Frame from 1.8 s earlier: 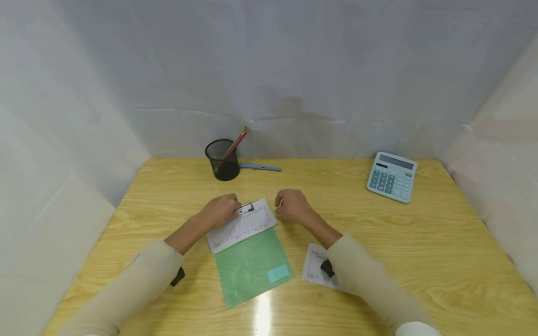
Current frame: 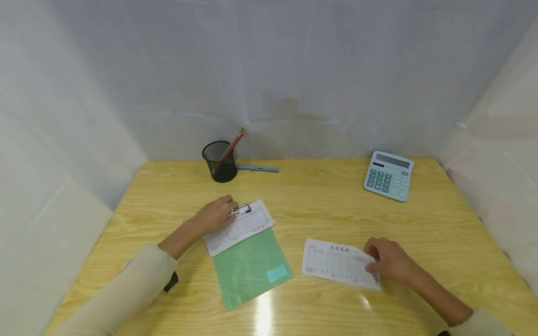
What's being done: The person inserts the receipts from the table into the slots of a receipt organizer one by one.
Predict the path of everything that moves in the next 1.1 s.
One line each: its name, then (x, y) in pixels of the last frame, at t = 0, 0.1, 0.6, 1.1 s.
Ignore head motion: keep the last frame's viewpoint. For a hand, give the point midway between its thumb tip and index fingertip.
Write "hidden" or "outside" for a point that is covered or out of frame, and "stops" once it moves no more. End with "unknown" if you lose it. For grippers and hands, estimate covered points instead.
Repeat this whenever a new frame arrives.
white paper receipt: (340, 263) (340, 262) (338, 255) (337, 242)
right hand: (355, 259) (355, 257) (356, 247) (348, 236)

